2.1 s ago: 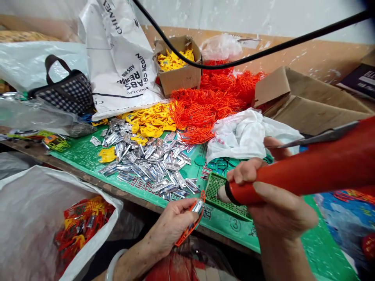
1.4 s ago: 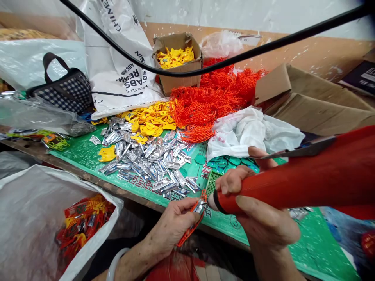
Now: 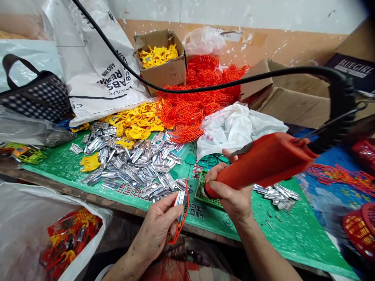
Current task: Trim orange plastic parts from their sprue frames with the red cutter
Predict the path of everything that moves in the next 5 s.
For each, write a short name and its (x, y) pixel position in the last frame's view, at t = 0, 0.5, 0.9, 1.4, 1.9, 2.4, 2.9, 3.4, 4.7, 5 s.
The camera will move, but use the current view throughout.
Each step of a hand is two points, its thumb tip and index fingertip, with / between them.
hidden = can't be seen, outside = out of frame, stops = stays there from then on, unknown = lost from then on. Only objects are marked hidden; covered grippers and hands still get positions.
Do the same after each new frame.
red electric screwdriver: (262, 160) (255, 163) (251, 162) (268, 156) (286, 161) (285, 161) (302, 156) (314, 152) (307, 164) (300, 163)
orange toy car frame: (181, 212) (182, 212) (185, 212) (186, 212) (187, 212) (189, 213) (192, 216) (193, 219) (194, 225) (196, 226)
left hand: (186, 204)/(189, 200) (185, 203)/(186, 194) (187, 201)/(184, 201) (187, 197)/(187, 196) (187, 198)/(187, 199) (190, 200)/(195, 194) (196, 200)/(197, 190) (197, 201)/(203, 195) (200, 204)/(203, 204) (200, 203)/(209, 199)
right hand: (210, 181)/(221, 157) (206, 182)/(211, 181) (205, 181)/(210, 178) (214, 179)/(219, 173) (222, 178)/(234, 163) (220, 180)/(229, 171) (218, 185)/(224, 181) (213, 193)/(220, 198) (210, 205)/(218, 211) (203, 205)/(218, 214)

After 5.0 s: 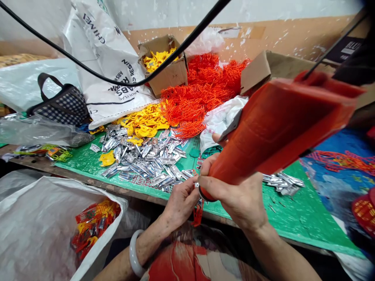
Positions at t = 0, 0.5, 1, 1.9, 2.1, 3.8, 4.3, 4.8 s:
red electric screwdriver: (272, 133) (272, 132) (272, 137) (280, 138) (291, 141) (269, 157) (276, 141) (273, 102)
orange toy car frame: (199, 205) (198, 204) (197, 204) (197, 202) (196, 202) (195, 211) (188, 195) (164, 186)
left hand: (202, 185)/(210, 183) (201, 186)/(209, 181) (201, 186)/(210, 185) (200, 201)/(202, 181) (197, 201)/(200, 181) (196, 192)/(200, 196) (187, 187)/(190, 179) (155, 192)/(158, 176)
right hand: (199, 176)/(210, 181) (197, 174)/(208, 182) (198, 176)/(208, 182) (203, 177)/(209, 177) (206, 176)/(215, 174) (183, 190)/(192, 186) (220, 164)/(230, 140) unknown

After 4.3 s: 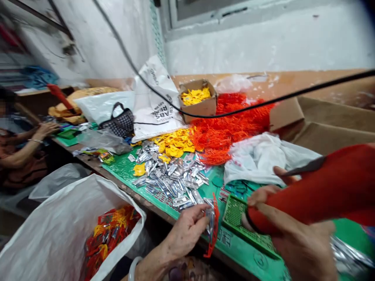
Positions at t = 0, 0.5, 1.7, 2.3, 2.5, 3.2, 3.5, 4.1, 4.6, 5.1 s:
red electric screwdriver: (319, 191) (312, 152) stops
orange toy car frame: (213, 225) (190, 208) (196, 203) (200, 197) (203, 192) (208, 189) (209, 192) (199, 227) (203, 232) (206, 238)
yellow toy car hood: hidden hidden (202, 197) (214, 186) (211, 189) (229, 201) (228, 201) (206, 195) (210, 202) (214, 210)
left hand: (213, 216)/(215, 208) (181, 211)/(185, 196) (193, 198)/(196, 182) (203, 199)/(203, 178) (204, 202)/(209, 182) (210, 212)/(227, 197) (210, 216)/(231, 197) (200, 192)/(204, 204) (212, 206)/(211, 213) (218, 212)/(218, 219)

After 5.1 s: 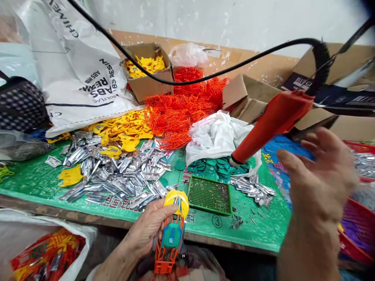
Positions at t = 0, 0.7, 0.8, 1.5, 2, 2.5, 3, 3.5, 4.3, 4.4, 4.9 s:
red electric screwdriver: (270, 125) (244, 147) (249, 150) (244, 154) (267, 152) (271, 167) (263, 171) (267, 173) (288, 164) (269, 157) (249, 156)
orange toy car frame: (170, 238) (177, 241) (178, 241) (182, 240) (183, 241) (184, 242) (184, 241) (184, 244) (182, 242) (183, 241) (184, 238)
yellow toy car hood: (177, 203) (182, 206) (183, 205) (186, 206) (185, 205) (186, 206) (185, 205) (185, 208) (183, 205) stops
left hand: (180, 205)/(181, 210) (186, 208)/(189, 210) (188, 208)/(189, 210) (192, 209)/(192, 213) (191, 208)/(191, 212) (192, 209)/(191, 210) (191, 208)/(191, 211) (193, 210)/(192, 214) (190, 209)/(189, 213) stops
right hand: (272, 154)/(312, 130) (209, 166)/(213, 163) (212, 167)/(216, 166) (211, 170)/(216, 169) (219, 168)/(224, 167) (210, 186)/(224, 153) (202, 188)/(219, 152) (198, 193)/(203, 189) (218, 180)/(232, 161) (218, 172)/(229, 161) (212, 170)/(217, 174)

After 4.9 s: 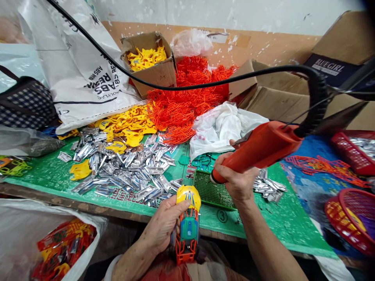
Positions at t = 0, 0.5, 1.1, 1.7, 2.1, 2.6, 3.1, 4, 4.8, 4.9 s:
red electric screwdriver: (258, 148) (262, 150) (283, 174) (280, 177) (280, 180) (280, 147) (258, 149) (261, 147) (280, 159) (280, 159)
orange toy car frame: (187, 231) (185, 228) (188, 229) (189, 227) (188, 229) (188, 226) (188, 227) (188, 223) (191, 230) (191, 230)
left hand: (194, 201)/(193, 205) (191, 197)/(191, 200) (191, 197)/(190, 196) (191, 197)/(191, 199) (193, 198)/(190, 201) (188, 194)/(191, 198) (188, 196)/(193, 199) (189, 195)/(194, 195) (191, 198)/(196, 196) (192, 198)/(197, 196)
right hand: (216, 164)/(221, 168) (218, 164)/(226, 163) (215, 190)/(237, 151) (209, 191)/(230, 154) (204, 195)/(217, 170) (224, 163)/(233, 162) (216, 165)/(221, 168) (218, 164)/(225, 164) (208, 185)/(221, 152) (208, 186)/(222, 152)

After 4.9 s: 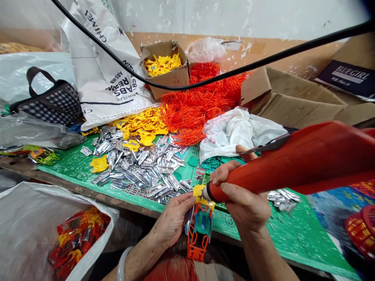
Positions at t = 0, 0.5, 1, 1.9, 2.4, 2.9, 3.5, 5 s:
red electric screwdriver: (296, 162) (297, 161) (303, 163) (296, 165) (292, 164) (290, 167) (295, 181) (80, 179)
left hand: (202, 197)/(206, 196) (202, 197)/(207, 192) (203, 198)/(208, 193) (203, 197)/(203, 203) (203, 197)/(201, 202) (202, 195)/(203, 199) (202, 198)/(203, 203) (76, 225)/(90, 214)
right hand: (222, 184)/(237, 153) (227, 183)/(240, 153) (233, 184)/(248, 150) (229, 188)/(242, 157) (228, 186)/(242, 156) (222, 184)/(242, 150) (215, 192)/(233, 164) (25, 223)/(45, 213)

